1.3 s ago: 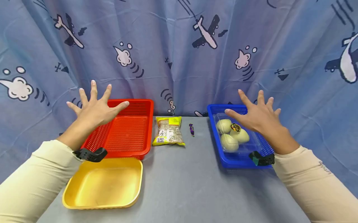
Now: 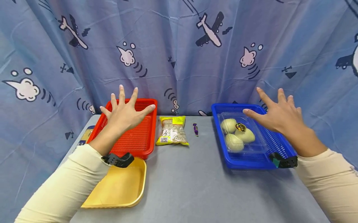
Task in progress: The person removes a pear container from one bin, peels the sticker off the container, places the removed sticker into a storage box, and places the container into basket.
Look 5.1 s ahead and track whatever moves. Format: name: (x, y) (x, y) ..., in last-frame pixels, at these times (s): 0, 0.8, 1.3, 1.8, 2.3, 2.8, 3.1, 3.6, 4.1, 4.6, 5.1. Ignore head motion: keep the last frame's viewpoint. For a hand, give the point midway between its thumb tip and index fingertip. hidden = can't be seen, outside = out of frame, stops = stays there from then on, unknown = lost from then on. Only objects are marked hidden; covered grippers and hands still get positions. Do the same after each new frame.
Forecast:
left hand: (151, 96) (172, 102) (188, 111) (200, 119) unknown

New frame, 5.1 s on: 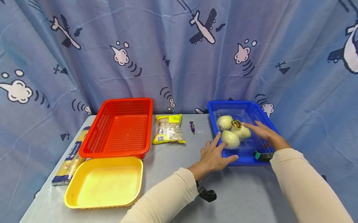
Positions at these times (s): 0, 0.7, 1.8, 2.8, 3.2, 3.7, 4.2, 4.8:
clear plastic container of pears: (238, 129) (238, 130) (242, 128) (249, 125) (249, 122) (249, 119) (247, 118) (238, 119)
round black and yellow sticker: (237, 124) (237, 124) (241, 122) (249, 117) (249, 113) (250, 110) (248, 108) (239, 109)
left hand: (239, 149) (239, 150) (238, 150) (239, 151) (239, 150) (236, 145) (226, 121) (227, 115)
right hand: (256, 122) (257, 130) (263, 127) (271, 125) (272, 121) (274, 118) (273, 116) (264, 116)

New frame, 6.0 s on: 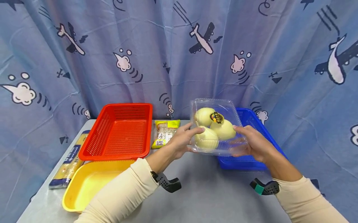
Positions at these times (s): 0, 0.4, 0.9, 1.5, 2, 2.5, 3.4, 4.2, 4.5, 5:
clear plastic container of pears: (216, 126) (207, 130) (199, 136) (190, 147) (185, 155) (183, 160) (181, 165) stops
round black and yellow sticker: (217, 118) (208, 122) (200, 128) (191, 139) (186, 147) (184, 153) (182, 158) stops
left hand: (204, 125) (196, 129) (188, 136) (179, 148) (175, 158) (173, 165) (171, 169) stops
right hand: (241, 128) (232, 133) (224, 140) (215, 150) (209, 158) (206, 163) (204, 168) (203, 167) (204, 159) (195, 151)

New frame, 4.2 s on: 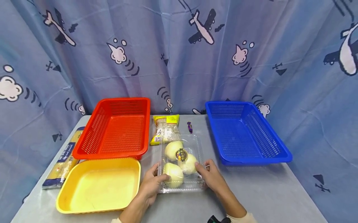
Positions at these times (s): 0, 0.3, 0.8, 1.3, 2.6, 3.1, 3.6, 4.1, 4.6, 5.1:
round black and yellow sticker: (181, 155) (182, 155) (182, 155) (182, 155) (180, 155) (180, 156) (177, 157) (175, 158) stops
left hand: (171, 169) (171, 169) (171, 169) (171, 170) (172, 170) (171, 170) (170, 169) (164, 168) (150, 162) (134, 162)
right hand: (204, 165) (205, 156) (196, 148) (185, 147) (183, 152) (186, 150) (186, 153) stops

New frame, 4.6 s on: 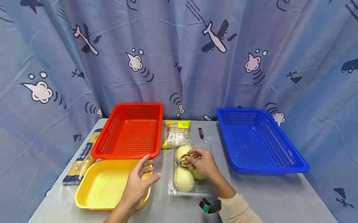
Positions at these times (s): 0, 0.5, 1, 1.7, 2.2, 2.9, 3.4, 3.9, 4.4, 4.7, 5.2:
round black and yellow sticker: (185, 161) (185, 161) (185, 162) (185, 162) (185, 162) (185, 161) (187, 160) (188, 158) (184, 156) (178, 155) (167, 152)
left hand: (161, 163) (147, 163) (130, 163) (109, 166) (105, 175) (104, 186) (102, 189) stops
right hand: (194, 157) (194, 158) (194, 158) (194, 159) (194, 158) (194, 158) (196, 156) (198, 155) (194, 154) (187, 151) (176, 150)

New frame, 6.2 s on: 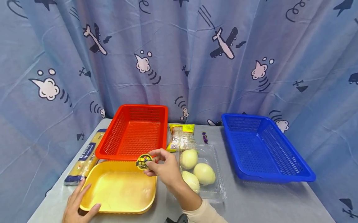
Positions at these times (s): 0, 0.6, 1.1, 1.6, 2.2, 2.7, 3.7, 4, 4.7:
round black and yellow sticker: (145, 162) (134, 171) (129, 175) (126, 180) (126, 183) (123, 185) stops
right hand: (154, 159) (143, 168) (138, 172) (135, 176) (134, 181) (135, 185) (135, 180) (135, 179) (141, 176)

